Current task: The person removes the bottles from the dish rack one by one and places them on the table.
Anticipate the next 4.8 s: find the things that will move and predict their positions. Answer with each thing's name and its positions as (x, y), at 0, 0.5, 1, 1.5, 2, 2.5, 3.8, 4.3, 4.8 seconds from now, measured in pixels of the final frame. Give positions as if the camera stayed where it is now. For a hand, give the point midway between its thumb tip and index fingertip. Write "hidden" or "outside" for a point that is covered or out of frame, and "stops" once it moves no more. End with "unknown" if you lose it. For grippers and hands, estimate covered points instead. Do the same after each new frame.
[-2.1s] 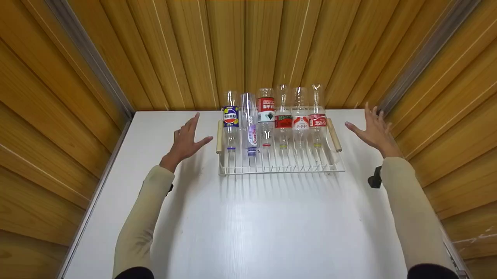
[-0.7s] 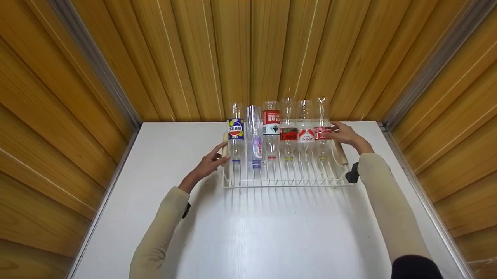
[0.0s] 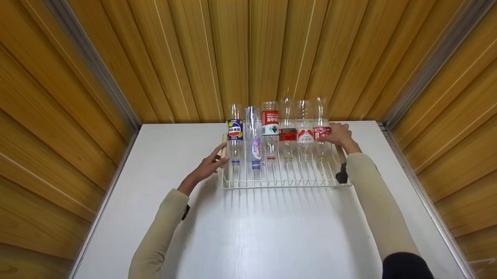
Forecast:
clear Coca-Cola bottle with red label: (322, 130) (322, 130) (322, 130) (323, 121) (332, 107) (322, 108) (274, 151) (275, 151) (270, 154)
left hand: (230, 152) (231, 153) (231, 152) (231, 152) (231, 152) (230, 152) (231, 148) (240, 142) (254, 161)
right hand: (326, 137) (326, 138) (327, 133) (329, 124) (340, 110) (330, 113) (294, 152) (295, 154) (290, 156)

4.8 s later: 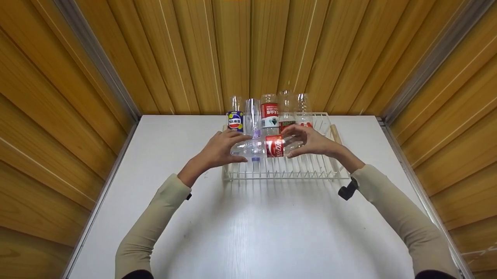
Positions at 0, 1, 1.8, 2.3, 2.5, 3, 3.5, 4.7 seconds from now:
clear Coca-Cola bottle with red label: (269, 146) (237, 139) (211, 132) (200, 132) (202, 134) (206, 136) (207, 137) (212, 130)
left hand: (254, 153) (226, 150) (215, 146) (209, 143) (210, 142) stops
right hand: (289, 148) (331, 140) (343, 140) stops

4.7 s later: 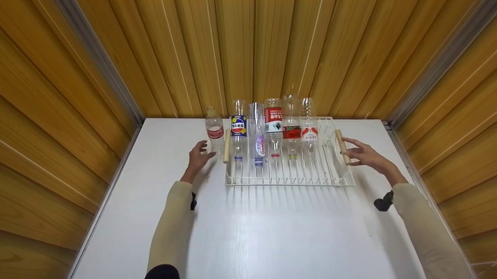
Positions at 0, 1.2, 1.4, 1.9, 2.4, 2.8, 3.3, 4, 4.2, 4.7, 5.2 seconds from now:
clear bottle with white and red label: (309, 132) (309, 132) (309, 132) (309, 132) (309, 132) (309, 131) (311, 129) (320, 118) (325, 116) (321, 106) (295, 118)
left hand: (215, 150) (232, 160) stops
right hand: (347, 149) (349, 146) (354, 139) (336, 130) (319, 137) (317, 140) (318, 136) (331, 127) (338, 124) (336, 116) (314, 127)

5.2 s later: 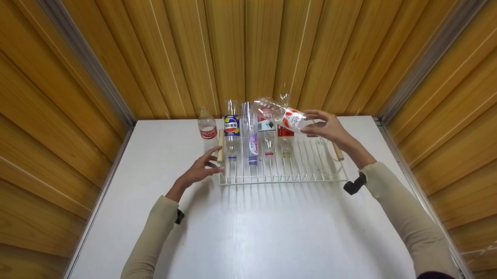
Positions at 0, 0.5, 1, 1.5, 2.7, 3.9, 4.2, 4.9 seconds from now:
clear bottle with white and red label: (287, 116) (276, 137) (270, 150) (264, 162) (229, 144) (167, 138) (177, 145) (189, 139)
left hand: (227, 160) (227, 159) (233, 153) (249, 164) (217, 152) (180, 152) (187, 155) (194, 150)
right hand: (307, 125) (297, 140) (292, 152) (286, 160) (325, 141) (340, 142) (341, 144) (340, 146)

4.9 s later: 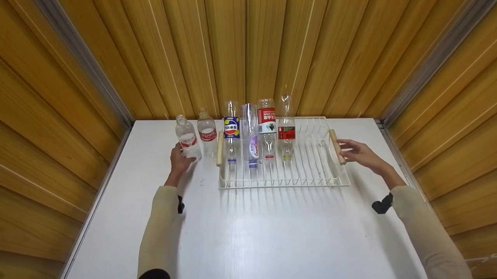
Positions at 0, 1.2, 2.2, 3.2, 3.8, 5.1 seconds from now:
left hand: (193, 152) (185, 156) (224, 160) stops
right hand: (343, 150) (344, 151) (347, 150) (305, 135) (295, 139) (305, 129)

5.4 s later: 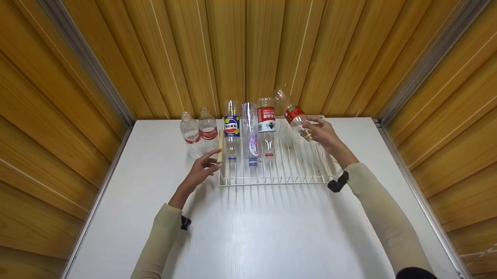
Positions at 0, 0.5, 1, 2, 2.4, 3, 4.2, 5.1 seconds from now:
clear bottle with red and green label and yellow cap: (293, 113) (282, 120) (269, 145) (266, 162) (264, 162) (263, 162) (174, 129) (169, 148)
left hand: (224, 160) (225, 160) (223, 155) (244, 165) (246, 168) (246, 168) (185, 148) (179, 157)
right hand: (308, 123) (303, 129) (293, 148) (290, 161) (287, 160) (288, 159) (344, 140) (342, 147)

